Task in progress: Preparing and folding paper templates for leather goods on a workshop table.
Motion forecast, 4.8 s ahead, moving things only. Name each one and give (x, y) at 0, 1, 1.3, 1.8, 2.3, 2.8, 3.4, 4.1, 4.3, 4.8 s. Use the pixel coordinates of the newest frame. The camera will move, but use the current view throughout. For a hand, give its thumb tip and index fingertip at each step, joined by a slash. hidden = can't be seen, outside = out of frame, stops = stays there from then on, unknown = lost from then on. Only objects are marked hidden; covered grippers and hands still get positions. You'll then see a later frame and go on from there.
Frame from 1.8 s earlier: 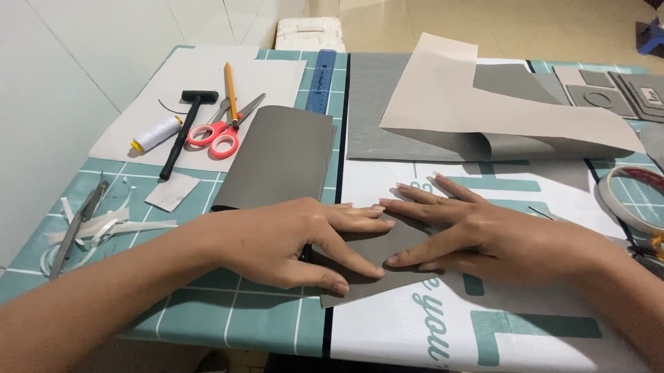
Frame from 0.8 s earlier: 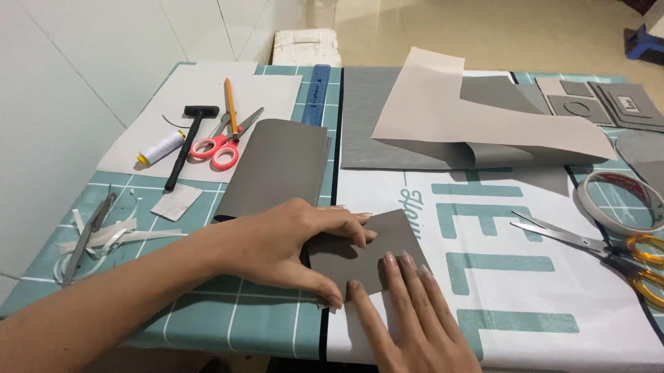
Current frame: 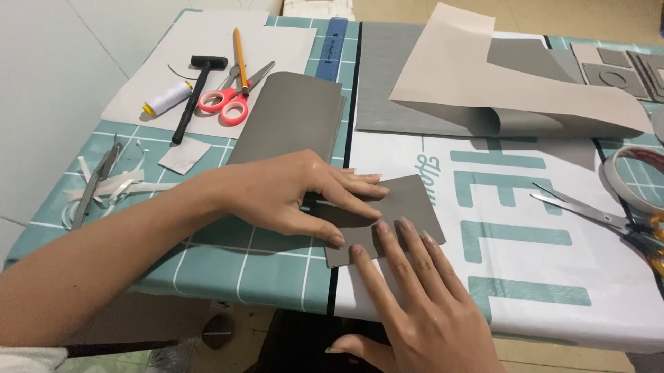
small grey and beige folded sheet: (380, 220) (388, 214) (399, 212) (400, 209) (399, 209) (399, 212) (383, 216) (384, 217) (383, 218) (393, 215)
left hand: (341, 243)/(383, 216) (409, 234)/(435, 203) (414, 247)/(432, 198) (416, 228)/(429, 192) (413, 221)/(432, 201) (408, 217)/(431, 198) (371, 203)/(403, 181) (366, 203)/(402, 181) (368, 203)/(404, 180) (436, 251)/(453, 212)
right hand: (327, 346)/(354, 248) (325, 329)/(353, 255) (342, 330)/(363, 260) (370, 259)/(371, 255) (361, 257)/(367, 251) (364, 265)/(368, 251) (327, 344)/(336, 253) (325, 345)/(336, 253) (328, 344)/(336, 253) (369, 277)/(351, 257)

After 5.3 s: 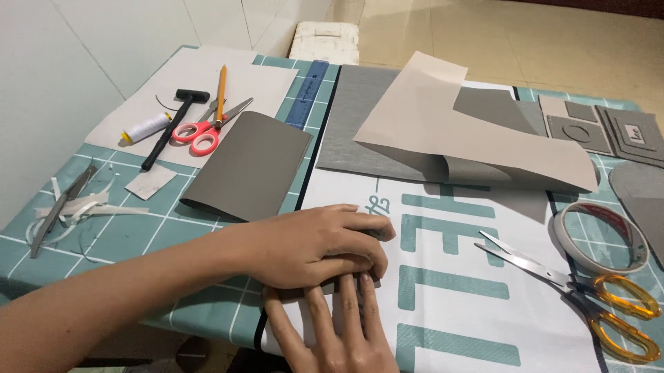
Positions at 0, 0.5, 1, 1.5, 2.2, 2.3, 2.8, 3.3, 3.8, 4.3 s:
left hand: (366, 259)/(373, 282) (369, 259)/(376, 277) (365, 259)/(377, 276) (364, 261)/(375, 277) (333, 259)/(363, 251) (301, 280)/(346, 256) (266, 300)/(316, 257) (265, 297)/(312, 265) (272, 296)/(316, 265) (274, 296)/(318, 263)
right hand: (291, 303)/(263, 280) (290, 307)/(264, 281) (246, 361)/(266, 283) (249, 364)/(264, 285) (255, 357)/(265, 287) (254, 362)/(269, 294) (245, 369)/(286, 279) (251, 365)/(288, 281) (246, 364)/(283, 285) (279, 325)/(285, 287)

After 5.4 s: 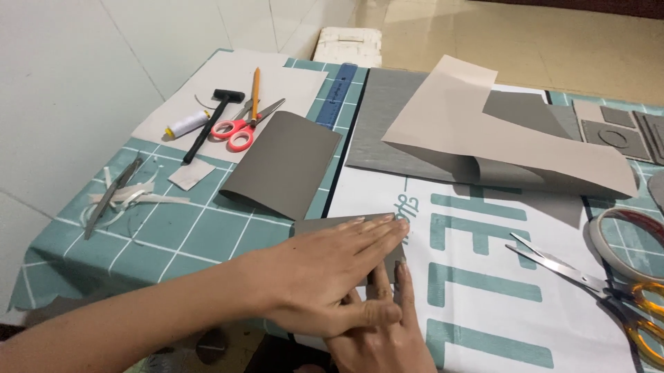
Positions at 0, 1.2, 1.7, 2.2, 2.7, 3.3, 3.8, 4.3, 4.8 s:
left hand: (398, 312)/(407, 228) (331, 307)/(344, 222) (295, 318)/(303, 220) (333, 319)/(348, 229) (388, 328)/(364, 222) (390, 233)/(414, 201) (380, 227)/(417, 222) (358, 241)/(391, 214) (298, 287)/(351, 226)
right hand: (286, 360)/(309, 281) (302, 323)/(310, 277) (312, 299)/(313, 279) (320, 290)/(314, 274) (313, 314)/(321, 266) (286, 347)/(315, 280) (338, 328)/(321, 279) (353, 309)/(332, 278) (342, 306)/(324, 280)

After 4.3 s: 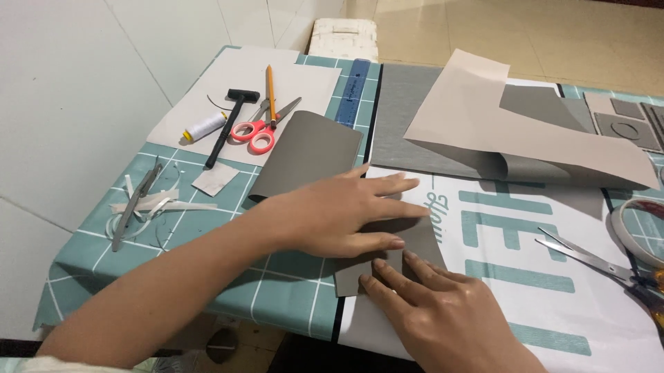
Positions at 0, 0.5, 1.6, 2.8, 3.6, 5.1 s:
small grey and beige folded sheet: (386, 253) (385, 253) (387, 252) (387, 225) (397, 219) (440, 233)
left hand: (401, 244)/(428, 215) (345, 293)/(390, 228) (360, 251)/(389, 210) (369, 229)/(393, 184) (386, 190)/(381, 177) (409, 230)/(416, 216)
right hand: (390, 309)/(369, 280) (383, 308)/(364, 283) (359, 339)/(357, 288) (417, 238)/(398, 215) (455, 181)/(437, 166) (418, 220)/(413, 218)

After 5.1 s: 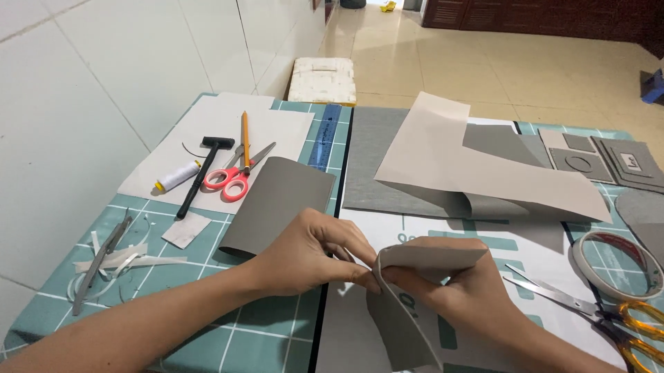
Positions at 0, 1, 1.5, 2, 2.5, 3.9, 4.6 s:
small grey and beige folded sheet: (407, 285) (381, 287) (387, 289) (391, 290) (399, 294) (417, 300) (404, 244)
large dark grey folded sheet: (280, 205) (280, 205) (280, 205) (280, 205) (280, 205) (289, 219) (304, 134)
left hand: (377, 283)/(382, 269) (364, 293)/(369, 237) (359, 309)/(362, 244) outside/(419, 346) (371, 350)/(383, 238) (322, 244)/(310, 160) (266, 99)/(273, 95)
right hand: (385, 270)/(381, 268) (371, 289)/(369, 226) (396, 295)/(410, 220) (411, 360)/(387, 253) outside/(379, 318) (390, 350)/(380, 269) (407, 319)/(402, 247)

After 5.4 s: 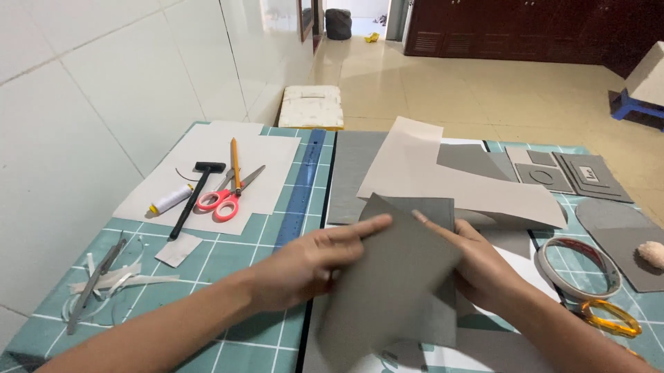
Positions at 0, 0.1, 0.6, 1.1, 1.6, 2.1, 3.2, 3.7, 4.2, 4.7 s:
small grey and beige folded sheet: (366, 248) (366, 248) (366, 248) (366, 248) (366, 248) (366, 248) (366, 248) (374, 290) (418, 304) (482, 178)
large dark grey folded sheet: (392, 280) (395, 281) (362, 303) (359, 321) (361, 322) (373, 300) (339, 232) (322, 196) (318, 210) (348, 231)
left hand: (356, 250)/(379, 228) (373, 262)/(391, 228) (363, 283)/(369, 208) (365, 259)/(371, 266) (357, 269)/(361, 275) (322, 264)/(327, 268) (273, 194)/(304, 195) (250, 173)/(266, 162) (261, 177)/(273, 168) (286, 202)/(295, 205)
right hand: (410, 213)/(414, 224) (411, 191)/(391, 223) (395, 232)/(386, 228) (384, 247)/(387, 268) (384, 249)/(382, 271) (399, 233)/(406, 262) (412, 253)/(401, 227) (372, 311)/(370, 243) (408, 276)/(449, 267) (521, 183)/(543, 227)

